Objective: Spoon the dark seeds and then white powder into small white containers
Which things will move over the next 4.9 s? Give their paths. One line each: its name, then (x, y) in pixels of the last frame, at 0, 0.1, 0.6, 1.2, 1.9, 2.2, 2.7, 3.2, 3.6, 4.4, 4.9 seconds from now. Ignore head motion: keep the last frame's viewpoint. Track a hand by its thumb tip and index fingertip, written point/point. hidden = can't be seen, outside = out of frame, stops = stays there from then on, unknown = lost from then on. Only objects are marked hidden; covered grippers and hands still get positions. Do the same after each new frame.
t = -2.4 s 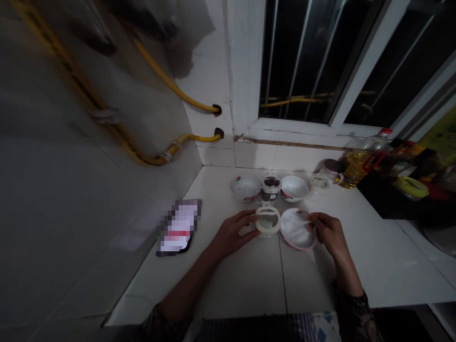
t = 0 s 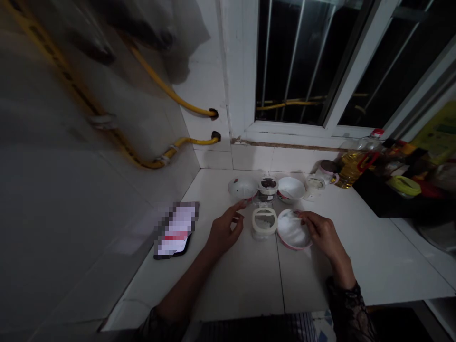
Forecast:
small white plastic spoon: (294, 216) (295, 216) (291, 222) (300, 221) (302, 222) (301, 221) (272, 223) (298, 215) (292, 221) (302, 217) (296, 218)
left hand: (239, 219)/(244, 201) (241, 221)/(248, 209) (248, 227)/(255, 215) (249, 227)/(255, 215) (250, 228)/(255, 215) (252, 230)/(256, 215) (255, 230)/(254, 216) stops
right hand: (304, 218)/(295, 217) (305, 218)/(296, 216) (300, 223)/(293, 226) (309, 216)/(304, 220) (310, 217)/(306, 218) (311, 216)/(309, 217) (287, 223)/(281, 226) (304, 216)/(300, 220) (300, 217)/(297, 225) (311, 213)/(309, 214) (306, 214)/(301, 218)

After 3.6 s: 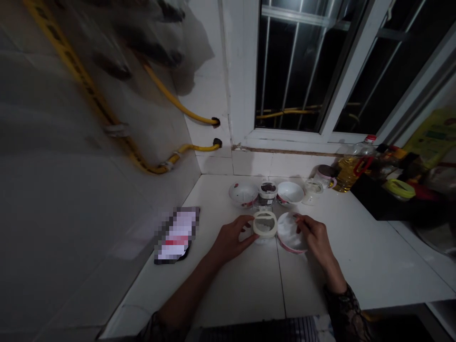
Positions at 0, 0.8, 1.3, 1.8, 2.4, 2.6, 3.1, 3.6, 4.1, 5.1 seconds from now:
small white plastic spoon: (292, 224) (301, 220) (296, 221) (291, 225) (300, 224) (300, 225) (292, 225) (299, 217) (293, 217) (293, 226)
right hand: (299, 220)/(297, 228) (310, 215)/(308, 217) (305, 216)/(301, 221) (298, 223)/(295, 230) (307, 219)/(303, 224) (307, 218)/(304, 223) (298, 221)/(296, 230) (310, 213)/(307, 216) (305, 216)/(299, 218) (299, 221)/(297, 229)

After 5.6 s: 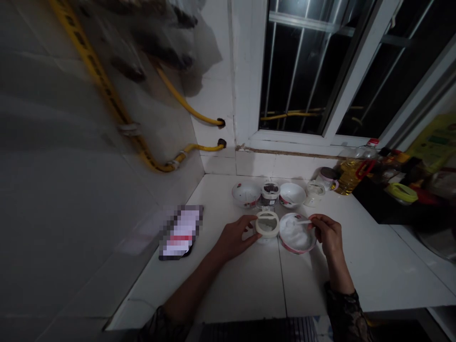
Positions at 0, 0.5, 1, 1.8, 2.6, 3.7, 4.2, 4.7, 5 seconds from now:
small white plastic spoon: (303, 223) (278, 223) (295, 226) (294, 226) (294, 219) (274, 225) (306, 226) (301, 225) (295, 230)
right hand: (310, 216)/(309, 219) (292, 224)/(285, 226) (302, 222)/(298, 227) (301, 222)/(298, 229) (306, 215)/(303, 217) (285, 226)/(275, 226) (314, 220)/(310, 223) (307, 222)/(303, 226) (300, 225)/(298, 230)

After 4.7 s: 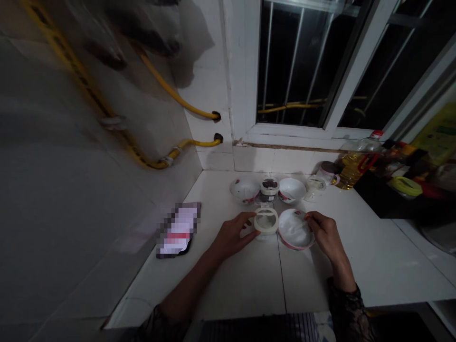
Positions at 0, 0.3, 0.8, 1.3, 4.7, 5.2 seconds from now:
small white plastic spoon: (301, 221) (295, 226) (304, 222) (273, 223) (304, 220) (300, 221)
right hand: (306, 218)/(302, 222) (299, 221)/(297, 226) (312, 217)/(310, 218) (285, 224)/(280, 227) (305, 217)/(300, 217) (306, 219)/(300, 221)

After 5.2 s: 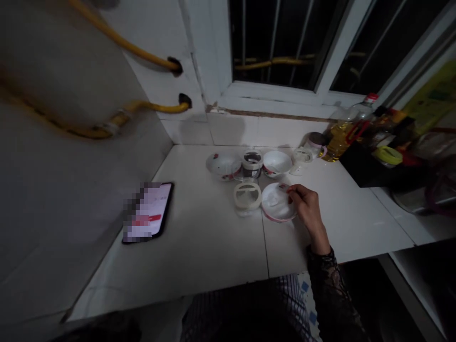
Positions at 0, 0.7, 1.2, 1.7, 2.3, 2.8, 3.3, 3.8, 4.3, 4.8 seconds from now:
small white plastic spoon: (284, 193) (286, 192) (288, 192) (258, 192) (244, 191) (258, 186) (273, 181) (279, 189) (277, 190) (284, 189)
right hand: (291, 191)/(284, 193) (293, 188)/(289, 192) (297, 186)/(294, 189) (274, 190)/(268, 193) (254, 202)/(247, 201) unknown

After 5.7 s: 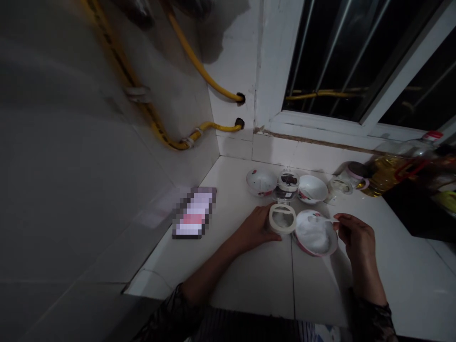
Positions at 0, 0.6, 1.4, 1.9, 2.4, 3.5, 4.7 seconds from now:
small white plastic spoon: (325, 220) (304, 218) (318, 222) (322, 222) (323, 223) (325, 220) (320, 226)
right hand: (339, 217)/(337, 217) (324, 222)/(317, 219) (323, 218)/(320, 220) (331, 217)/(329, 219) (332, 218)/(327, 221) (338, 217)/(335, 218) (330, 222)/(324, 224)

